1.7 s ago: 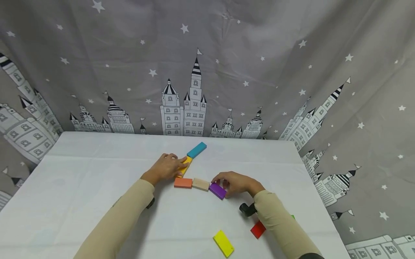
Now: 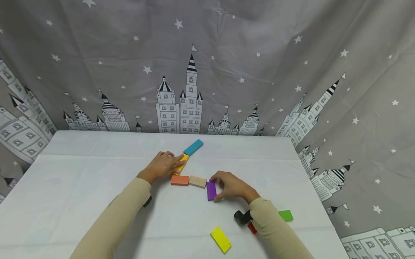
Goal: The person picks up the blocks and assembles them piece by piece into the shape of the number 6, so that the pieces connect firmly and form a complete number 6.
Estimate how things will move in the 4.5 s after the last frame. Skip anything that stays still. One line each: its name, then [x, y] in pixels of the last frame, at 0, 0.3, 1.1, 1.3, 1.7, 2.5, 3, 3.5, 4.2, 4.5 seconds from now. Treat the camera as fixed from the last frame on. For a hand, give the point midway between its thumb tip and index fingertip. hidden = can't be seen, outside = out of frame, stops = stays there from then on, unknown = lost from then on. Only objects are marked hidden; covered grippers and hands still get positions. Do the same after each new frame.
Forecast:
green block: [286, 215] [286, 215] [286, 215] [286, 215] [286, 215] [286, 215] [285, 216] [283, 215] [266, 201] [257, 198]
right hand: [204, 190] [203, 190] [203, 190] [207, 189] [225, 190] [267, 213] [274, 215] [273, 215] [257, 200] [247, 197]

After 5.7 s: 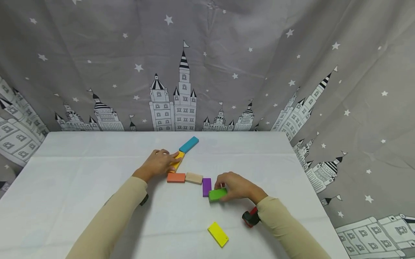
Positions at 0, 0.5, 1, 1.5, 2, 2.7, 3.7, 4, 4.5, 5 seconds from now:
green block: [218, 194] [208, 198] [202, 202] stops
right hand: [210, 196] [200, 198] [193, 202] [192, 203] [191, 203] [190, 202] [230, 201] [240, 210] [245, 218] [239, 216]

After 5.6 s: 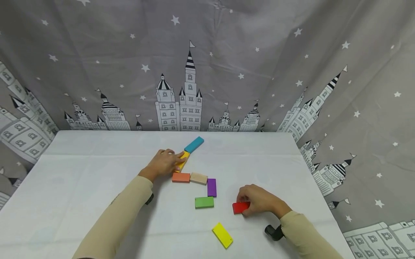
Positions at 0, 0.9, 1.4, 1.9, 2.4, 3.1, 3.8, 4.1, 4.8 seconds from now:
red block: [241, 207] [212, 193] [198, 193] [186, 198] [181, 202] [182, 203] stops
right hand: [232, 208] [203, 194] [189, 193] [178, 199] [172, 202] [174, 203] [175, 204] [175, 203] [194, 205]

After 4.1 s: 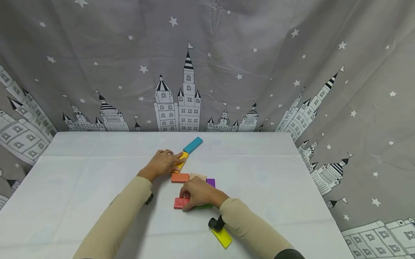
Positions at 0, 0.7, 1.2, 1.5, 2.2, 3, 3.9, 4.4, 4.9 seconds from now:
bright yellow block: [223, 237] [223, 237] [223, 237] [222, 234] [221, 229] [212, 202] [175, 185] [168, 190] [163, 194]
right hand: [174, 204] [193, 205] [208, 223] [210, 230] [212, 229] [204, 203] [168, 185] [158, 189] [155, 191]

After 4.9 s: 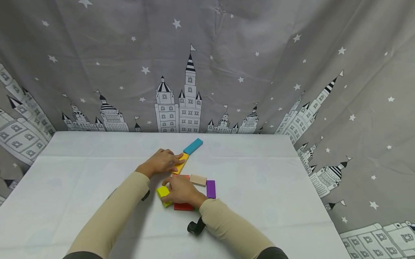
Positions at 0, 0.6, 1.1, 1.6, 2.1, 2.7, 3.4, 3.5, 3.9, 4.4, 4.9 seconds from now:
left hand: [174, 165] [174, 165] [175, 165] [174, 165] [175, 165] [174, 166] [175, 165] [175, 165] [174, 163] [164, 168] [157, 183]
right hand: [155, 192] [157, 195] [157, 194] [168, 197] [175, 204] stops

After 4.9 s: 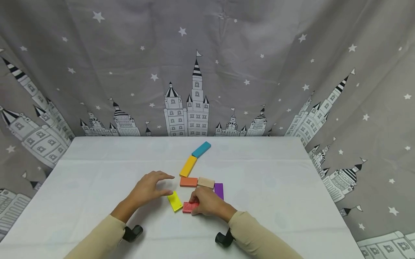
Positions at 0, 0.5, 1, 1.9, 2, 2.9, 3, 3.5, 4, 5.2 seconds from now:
bright yellow block: [175, 201] [175, 201] [175, 201] [175, 200] [174, 199] [172, 191] [172, 189] [173, 186] [174, 184] [175, 183]
left hand: [166, 185] [164, 197] [167, 202] [165, 201] [165, 201] [163, 191] [163, 190] [164, 186] [165, 184] [166, 182]

